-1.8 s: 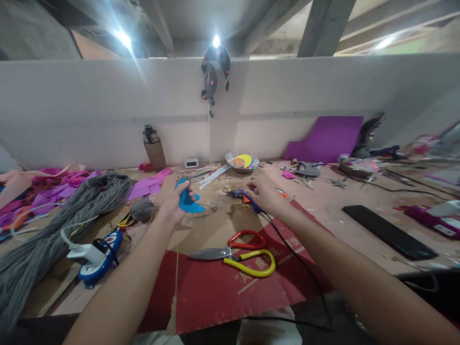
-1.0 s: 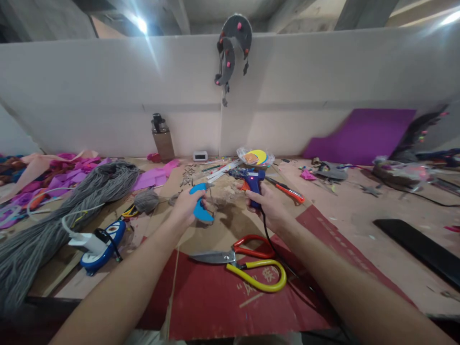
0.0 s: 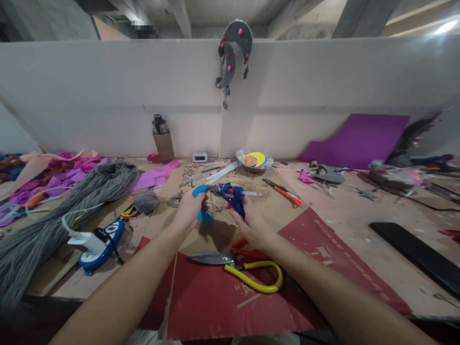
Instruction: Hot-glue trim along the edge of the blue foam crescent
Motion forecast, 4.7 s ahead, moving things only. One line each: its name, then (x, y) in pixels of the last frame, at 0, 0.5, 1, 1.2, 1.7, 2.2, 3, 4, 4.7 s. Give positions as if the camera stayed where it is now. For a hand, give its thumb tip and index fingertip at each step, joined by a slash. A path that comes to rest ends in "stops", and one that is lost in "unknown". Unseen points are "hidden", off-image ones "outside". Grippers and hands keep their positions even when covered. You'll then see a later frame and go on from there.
dark blue hot glue gun: (232, 195) (232, 195) (232, 194) (233, 194) (234, 192) (236, 192) (236, 193) (262, 198) (262, 198)
gray yarn strand: (216, 207) (216, 207) (215, 206) (215, 207) (216, 206) (217, 206) (216, 205) (222, 204) (226, 203)
left hand: (208, 195)/(207, 194) (208, 194)/(209, 195) (208, 194)/(207, 196) (208, 193)/(208, 195) (208, 193)/(209, 195) (209, 193)/(209, 196) (208, 193)/(207, 195) (217, 196)/(214, 197) (215, 198)/(212, 200)
right hand: (232, 208)/(228, 199) (233, 209)/(230, 198) (232, 209)/(229, 196) (232, 208)/(229, 194) (233, 208)/(230, 193) (234, 205)/(231, 193) (234, 207)/(231, 193) (261, 187)/(267, 193) (229, 192)/(228, 186)

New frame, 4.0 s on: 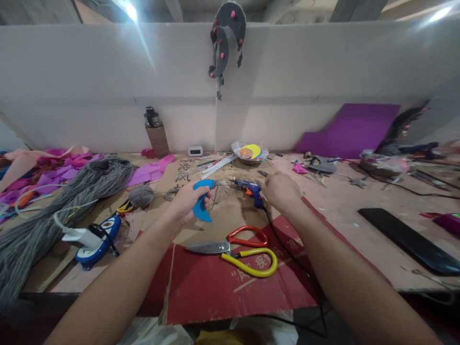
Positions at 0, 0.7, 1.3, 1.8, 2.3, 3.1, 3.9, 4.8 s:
blue foam crescent: (201, 201) (198, 198) (204, 201) (207, 202) (208, 201) (218, 189) (214, 178) (209, 176)
gray yarn strand: (218, 196) (222, 195) (226, 202) (230, 206) (232, 206) (231, 209) (230, 210) (232, 206)
left hand: (213, 189)/(209, 190) (211, 191)/(208, 193) (216, 199)/(215, 203) (220, 201)/(218, 205) (221, 200)/(220, 204) (219, 193)/(224, 185) (223, 192)/(222, 194) (224, 195)/(221, 193)
right hand: (256, 179)/(261, 185) (224, 184)/(223, 179) (224, 178)/(229, 186) (226, 176)/(232, 187) (230, 175)/(238, 188) (226, 178)/(232, 192) stops

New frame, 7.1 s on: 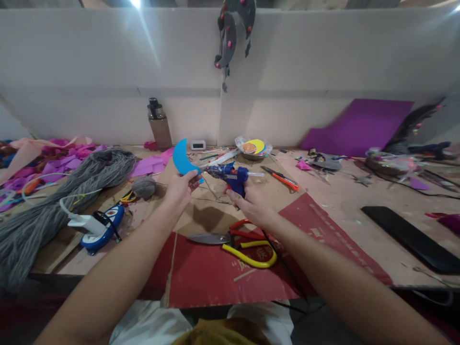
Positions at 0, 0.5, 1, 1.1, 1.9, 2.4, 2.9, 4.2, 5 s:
blue foam crescent: (182, 161) (184, 160) (187, 160) (186, 159) (186, 160) (185, 161) (186, 162) (193, 161) (206, 162)
dark blue hot glue gun: (232, 176) (228, 180) (230, 179) (229, 180) (253, 177) (259, 180) stops
gray yarn strand: (213, 192) (213, 193) (214, 192) (213, 192) (215, 193) (210, 184) (211, 190) (216, 192) (235, 192)
left hand: (198, 171)/(194, 170) (201, 170)/(196, 169) (203, 171)/(198, 169) (203, 171)/(198, 169) (203, 171)/(198, 171) (201, 171)/(197, 171) (203, 173)/(198, 173) (209, 175)/(204, 174) (218, 179)/(216, 175)
right hand: (227, 189)/(227, 183) (224, 191)/(223, 181) (226, 190)/(224, 182) (226, 191)/(224, 182) (254, 175)/(260, 181) (205, 186)/(214, 175) (212, 179)/(208, 184) (216, 180)/(220, 185) (219, 170)/(224, 177)

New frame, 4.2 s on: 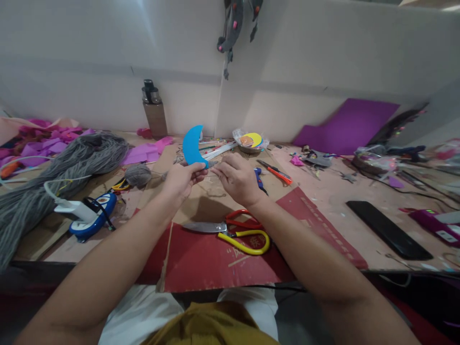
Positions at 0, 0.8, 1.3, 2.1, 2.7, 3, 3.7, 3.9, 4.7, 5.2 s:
blue foam crescent: (191, 149) (205, 150) (206, 152) (196, 186) (200, 170) (199, 165) (201, 181) (199, 178) (203, 180) (196, 165)
gray yarn strand: (213, 182) (232, 182) (230, 189) (231, 189) (221, 193) (222, 191) hidden hidden hidden hidden
left hand: (207, 164)/(202, 164) (216, 168)/(214, 165) (219, 173)/(216, 169) (214, 168)/(215, 173) (217, 171)/(209, 172) (214, 166)/(207, 167) (206, 182)/(203, 180) (207, 179)/(207, 170) (207, 178)/(214, 174) (211, 166)/(210, 163)
right hand: (214, 169)/(217, 175) (217, 159)/(222, 167) (220, 164)/(226, 170) (216, 172)/(225, 173) (217, 167)/(223, 173) (219, 165)/(221, 158) (223, 180)/(216, 176) (225, 181)/(215, 176) (225, 173)/(221, 166) (217, 169)/(220, 157)

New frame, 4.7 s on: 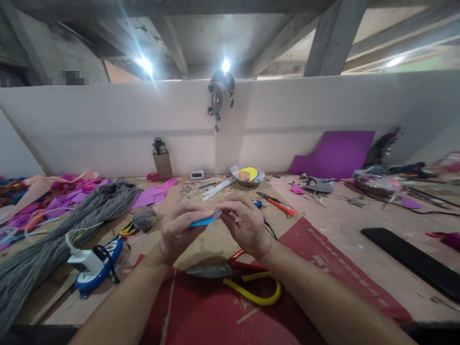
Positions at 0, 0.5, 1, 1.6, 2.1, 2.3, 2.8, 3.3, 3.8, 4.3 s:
blue foam crescent: (203, 221) (198, 207) (203, 216) (203, 218) (202, 217) (199, 213) (188, 215) (192, 218) (196, 221) (194, 218)
gray yarn strand: hidden hidden (224, 231) (225, 228) (229, 225) (213, 208) (184, 243) (198, 234) (210, 226) (218, 220)
left hand: (207, 219)/(211, 215) (211, 207)/(209, 204) (215, 206)/(208, 208) (214, 206)/(208, 209) (212, 204)/(208, 206) (207, 200)/(202, 201) (195, 201)/(190, 203) unknown
right hand: (222, 213)/(217, 207) (215, 209)/(217, 198) (215, 203)/(217, 193) (219, 202)/(217, 201) (222, 200)/(220, 198) (213, 211)/(211, 209) (241, 340)/(174, 340) (228, 282)/(239, 280) (207, 220)/(207, 219) (216, 220)/(218, 221)

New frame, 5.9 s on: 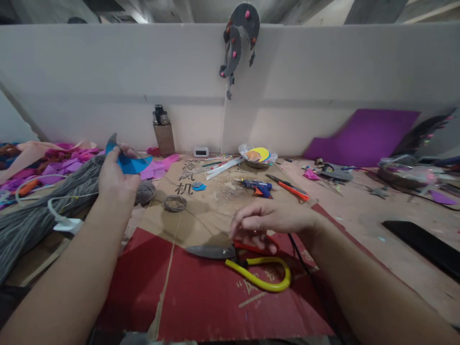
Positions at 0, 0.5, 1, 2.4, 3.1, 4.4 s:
blue foam crescent: (125, 161) (192, 195) (194, 199) (206, 201) (200, 194) (203, 196)
dark blue hot glue gun: (259, 188) (261, 188) (258, 175) (225, 180) (231, 185) (233, 184)
gray yarn strand: (193, 225) (202, 226) (202, 229) (210, 232) (206, 230) (204, 228)
left hand: (124, 147)/(120, 145) (202, 181)/(200, 183) (204, 186)/(204, 187) (215, 188)/(212, 189) (209, 182)/(207, 185) (212, 183)/(209, 184)
right hand: (240, 219)/(234, 232) (259, 194)/(267, 198) (256, 189)/(256, 184) (227, 196)/(222, 185) (233, 197)/(231, 191) (232, 197)/(230, 189)

